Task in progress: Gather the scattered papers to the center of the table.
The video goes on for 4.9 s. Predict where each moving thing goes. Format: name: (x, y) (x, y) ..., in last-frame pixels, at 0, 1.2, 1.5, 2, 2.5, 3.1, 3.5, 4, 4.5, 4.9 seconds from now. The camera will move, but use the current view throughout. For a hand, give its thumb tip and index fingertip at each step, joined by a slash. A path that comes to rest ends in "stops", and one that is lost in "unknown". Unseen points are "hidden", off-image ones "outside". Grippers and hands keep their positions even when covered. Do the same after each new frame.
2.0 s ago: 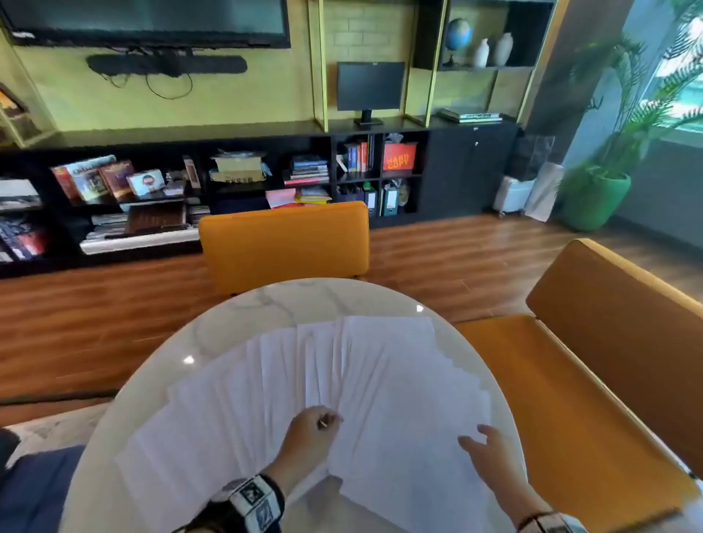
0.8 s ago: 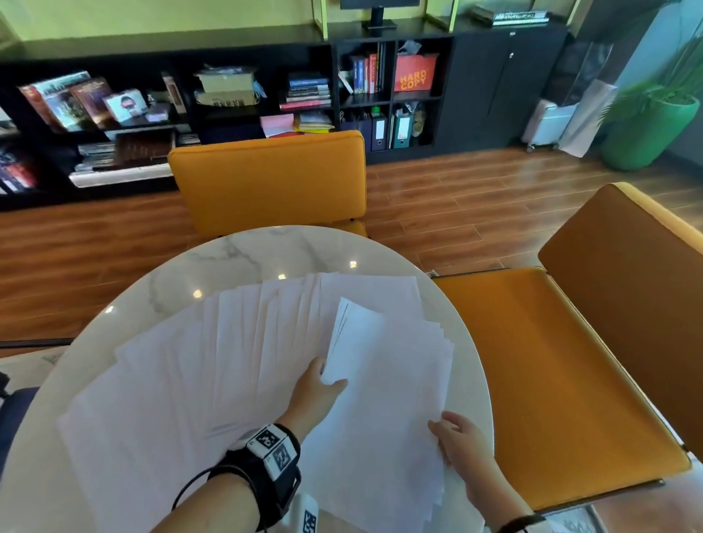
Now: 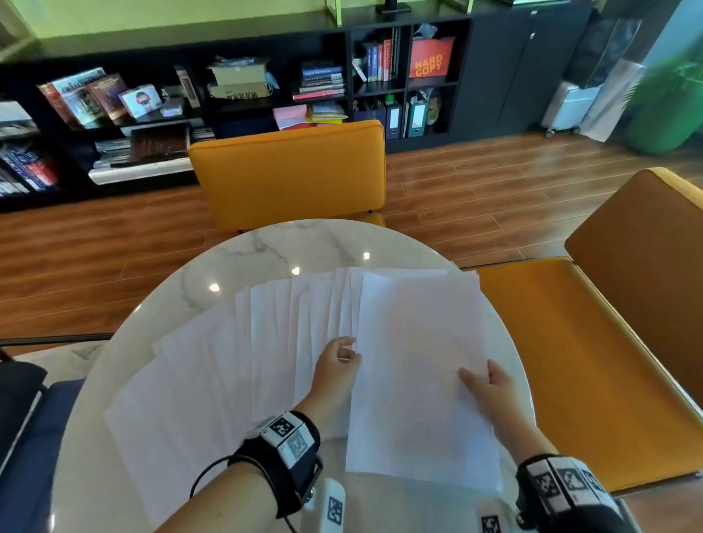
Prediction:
stack of white papers: (421, 376) (394, 349) (389, 367) (381, 368) (370, 366) (359, 344) (357, 362) (340, 363) (333, 362) (335, 345)
left hand: (355, 353)/(352, 339) (352, 338)/(356, 328) (322, 350)/(326, 343) (316, 346)/(304, 333) (327, 349)/(319, 326) (313, 339)/(312, 328) (259, 355)/(252, 344) (279, 341)/(260, 342) (290, 342)/(289, 321) (294, 333)/(287, 313)
right hand: (462, 370)/(463, 364) (438, 338)/(449, 332) (432, 355)/(432, 353) (427, 360)/(432, 352) (401, 364)/(413, 352) (402, 343)/(402, 342) (402, 350)/(414, 343) (394, 350)/(396, 334) (373, 352)/(387, 331) (375, 336)/(378, 324)

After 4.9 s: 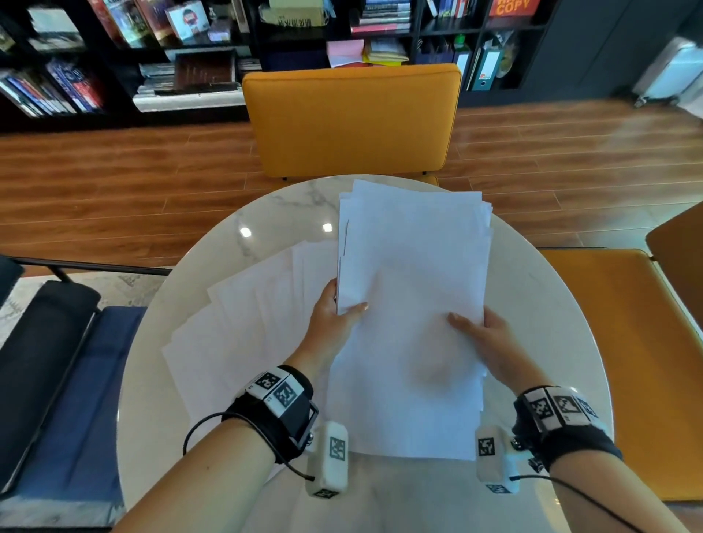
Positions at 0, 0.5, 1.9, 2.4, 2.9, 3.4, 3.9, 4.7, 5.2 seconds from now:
stack of white papers: (409, 322) (396, 363) (384, 359) (392, 335) (401, 373) (402, 376) (388, 383) (387, 369) (388, 370)
left hand: (363, 302)/(356, 279) (355, 320)/(342, 312) (337, 299)/(322, 301) (345, 308)/(341, 287) (358, 329)/(348, 317) (303, 340)/(278, 340) (303, 329)/(298, 321) (325, 314)/(321, 295) (336, 340)/(328, 331)
right hand: (449, 317)/(449, 304) (438, 329)/(436, 327) (421, 326)/(426, 315) (443, 316)/(457, 299) (431, 345)/(433, 331) (440, 344)/(442, 332) (420, 351)/(420, 343) (431, 342)/(428, 328) (416, 338)/(416, 325)

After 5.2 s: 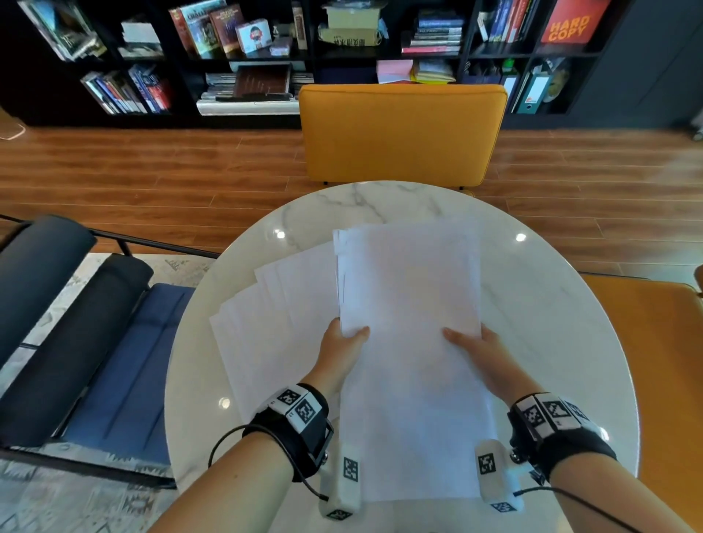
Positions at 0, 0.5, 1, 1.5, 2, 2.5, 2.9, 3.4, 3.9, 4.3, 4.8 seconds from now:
stack of white papers: (413, 359) (408, 366) (397, 344) (387, 338) (389, 344) (386, 333) (378, 360) (358, 369) (363, 371) (380, 355) (382, 342)
left hand: (367, 325)/(359, 318) (334, 334)/(330, 325) (302, 322)/(273, 319) (303, 316)/(275, 303) (329, 293)/(327, 294) (331, 303)/(328, 287) (312, 321)/(314, 317) (263, 339)/(241, 335) (302, 312)/(293, 311) (325, 306)/(316, 291) (326, 298)/(316, 282)
right hand: (443, 332)/(444, 321) (438, 340)/(444, 327) (428, 320)/(431, 307) (421, 316)/(422, 306) (415, 318)/(422, 305) (421, 304)/(425, 300) (400, 324)/(406, 320) (379, 325)/(397, 310) (385, 328)/(397, 319) (414, 321)/(431, 308) (417, 319)/(420, 310)

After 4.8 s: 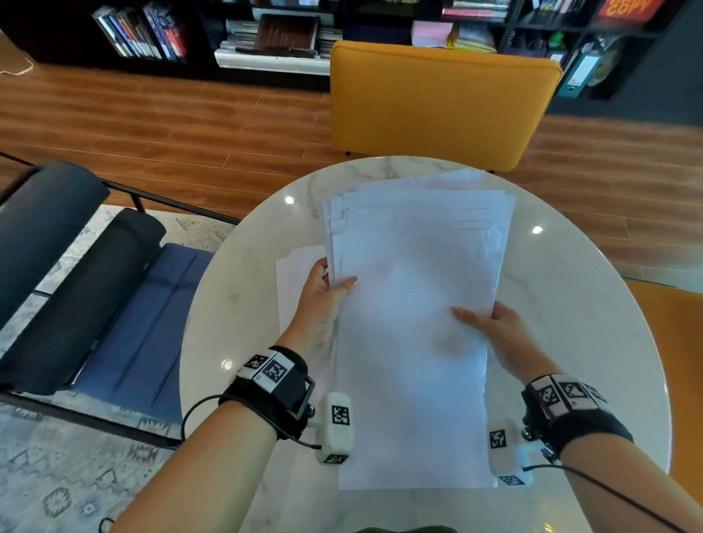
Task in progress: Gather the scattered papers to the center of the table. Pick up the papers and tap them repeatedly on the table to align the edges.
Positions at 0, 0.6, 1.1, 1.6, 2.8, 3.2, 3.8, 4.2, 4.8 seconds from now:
stack of white papers: (413, 333) (404, 372) (377, 376) (377, 368) (361, 378) (390, 327) (474, 253) (463, 326) (461, 338)
left hand: (358, 281)/(348, 263) (274, 320)/(262, 308) (302, 317)/(292, 309) (310, 304)/(296, 300) (310, 333)/(308, 315) (328, 295)/(321, 276) (386, 259)/(371, 238) (387, 271)/(361, 245) (381, 290)/(371, 273)
right hand: (454, 313)/(454, 303) (441, 331)/(453, 318) (410, 348)/(418, 325) (415, 321)/(429, 314) (398, 339)/(411, 338) (431, 317)/(435, 307) (519, 286)/(529, 267) (536, 297)/(547, 269) (531, 318)/(533, 290)

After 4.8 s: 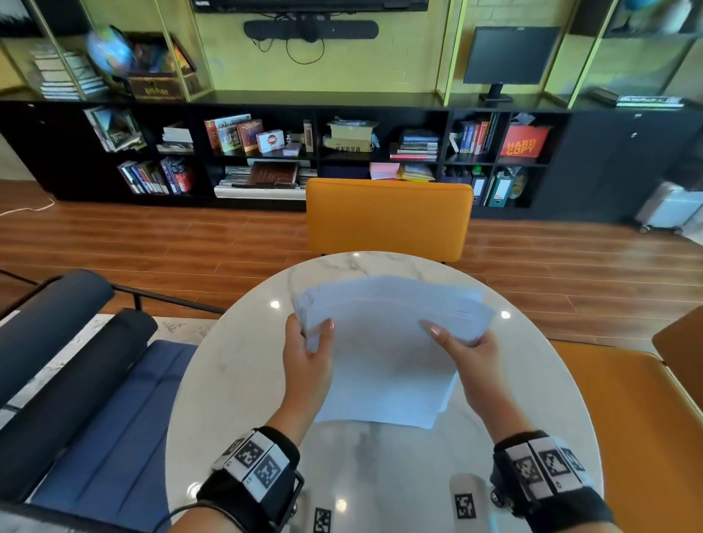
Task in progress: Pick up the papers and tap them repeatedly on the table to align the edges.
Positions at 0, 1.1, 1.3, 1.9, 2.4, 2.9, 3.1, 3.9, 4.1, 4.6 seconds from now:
left hand: (331, 320)/(322, 307) (333, 306)/(316, 297) (335, 319)/(326, 308) (337, 318)/(327, 305) (340, 317)/(345, 307) (381, 302)/(368, 300) (319, 297)/(274, 267) (319, 321)/(310, 314) (319, 342)/(315, 330) (316, 349)/(315, 336)
right hand: (428, 330)/(434, 317) (422, 328)/(431, 309) (419, 335)/(424, 335) (422, 335)/(434, 316) (434, 334)/(447, 319) (405, 313)/(403, 308) (428, 312)/(426, 305) (441, 343)/(443, 333) (430, 364)/(433, 358) (426, 379)/(433, 369)

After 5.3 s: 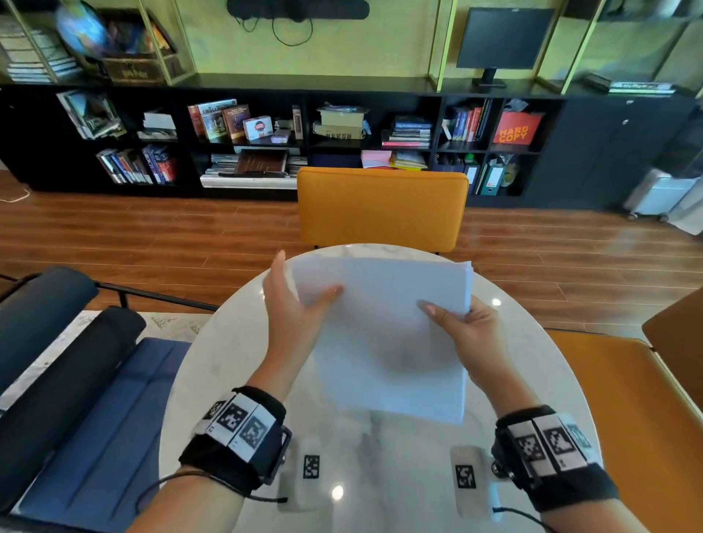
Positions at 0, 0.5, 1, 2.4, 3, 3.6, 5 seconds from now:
stack of white papers: (387, 335) (389, 338) (392, 342) (384, 340) (391, 349) (390, 319) (390, 331)
left hand: (339, 284)/(297, 253) (335, 320)/(330, 313) (331, 344)/(333, 340) (321, 301)/(308, 289) (322, 360)/(317, 349) (345, 282)/(349, 283) (331, 366)/(325, 377)
right hand: (424, 306)/(424, 299) (425, 333)/(431, 323) (431, 353)/(431, 349) (436, 322)/(436, 314) (435, 369)/(436, 366) (421, 315)/(432, 279) (423, 370)/(422, 357)

